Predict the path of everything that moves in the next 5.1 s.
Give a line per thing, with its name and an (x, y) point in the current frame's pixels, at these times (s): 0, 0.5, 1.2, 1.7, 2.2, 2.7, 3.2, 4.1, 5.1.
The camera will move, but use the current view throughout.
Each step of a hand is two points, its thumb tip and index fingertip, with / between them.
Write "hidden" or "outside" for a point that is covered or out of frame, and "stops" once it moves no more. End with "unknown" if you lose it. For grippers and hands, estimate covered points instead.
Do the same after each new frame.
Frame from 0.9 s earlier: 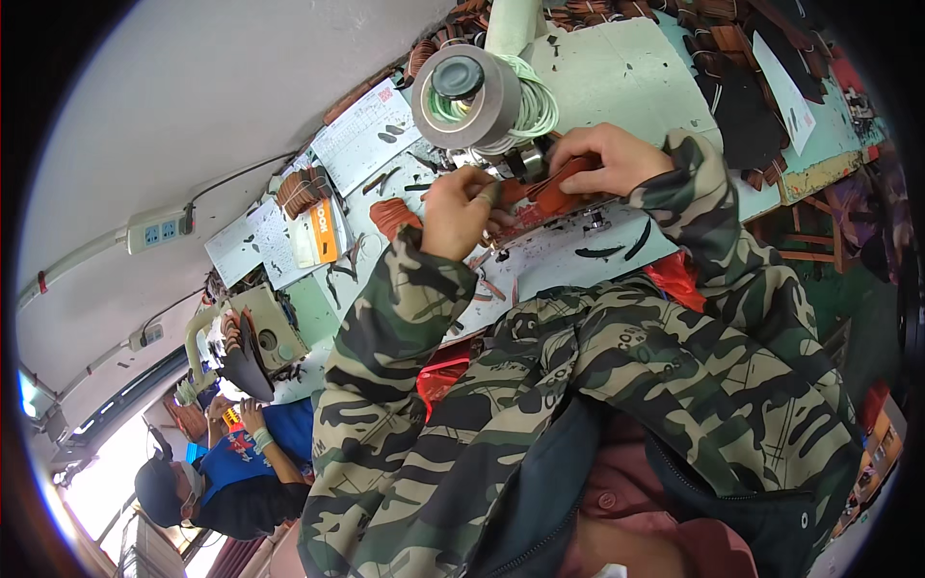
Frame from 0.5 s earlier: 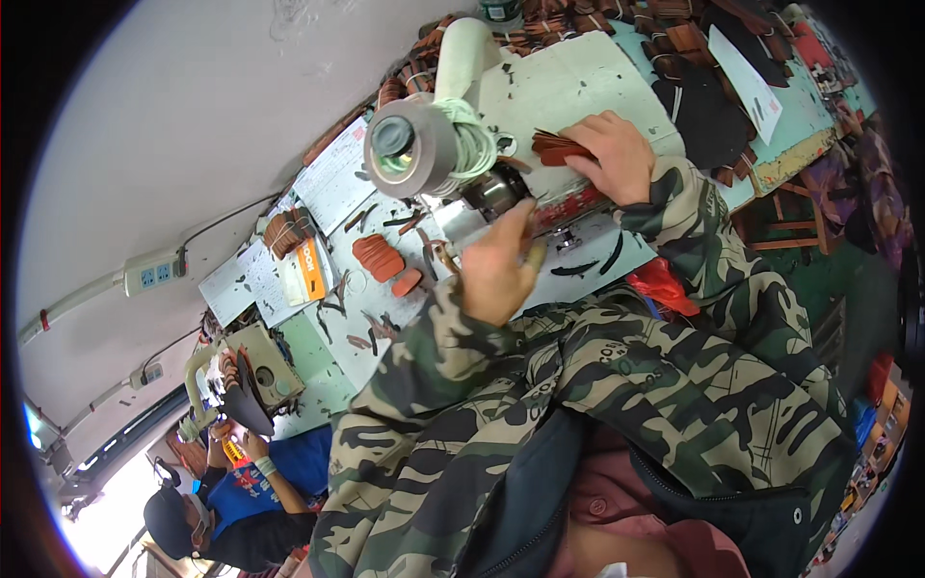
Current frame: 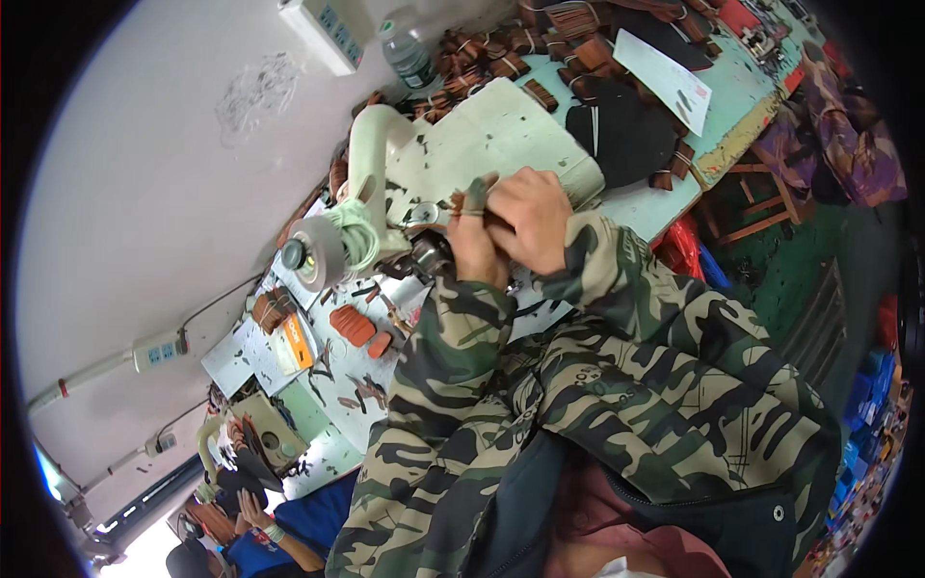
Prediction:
stack of reddish-brown leather pieces: (474, 207) (495, 259) (445, 314) (425, 307) (398, 337) (404, 319) (406, 316) (451, 374) (405, 321)
left hand: (481, 187)/(488, 180) (502, 265)/(493, 256) (443, 318)/(447, 297) (398, 318)/(422, 304) (376, 327)/(400, 329) (389, 306)/(403, 314) (389, 306)/(403, 308) (434, 361)/(450, 367) (383, 307)/(398, 310)
right hand: (495, 228)/(493, 202) (493, 273)/(493, 235) (452, 309)/(448, 282) (418, 311)/(418, 294) (403, 318)/(421, 314) (421, 289)/(418, 278) (416, 295)/(412, 282) (451, 331)/(458, 326) (417, 296)/(416, 276)

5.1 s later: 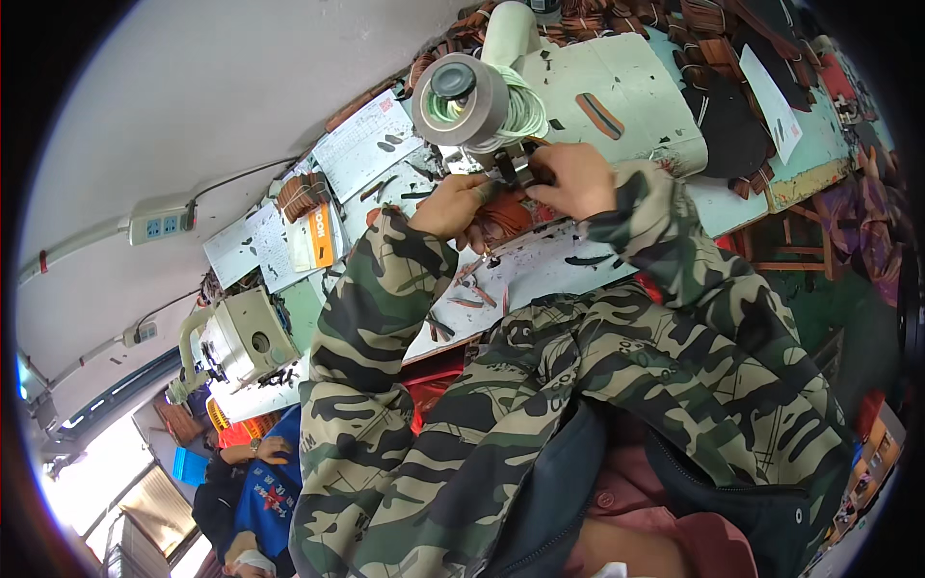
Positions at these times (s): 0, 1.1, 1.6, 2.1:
reddish-brown leather piece: hidden (531, 186) (557, 191) (557, 184)
right hand: (534, 188)/(535, 168) (540, 186)/(533, 169) (568, 185)/(560, 173) (563, 182)/(553, 164)

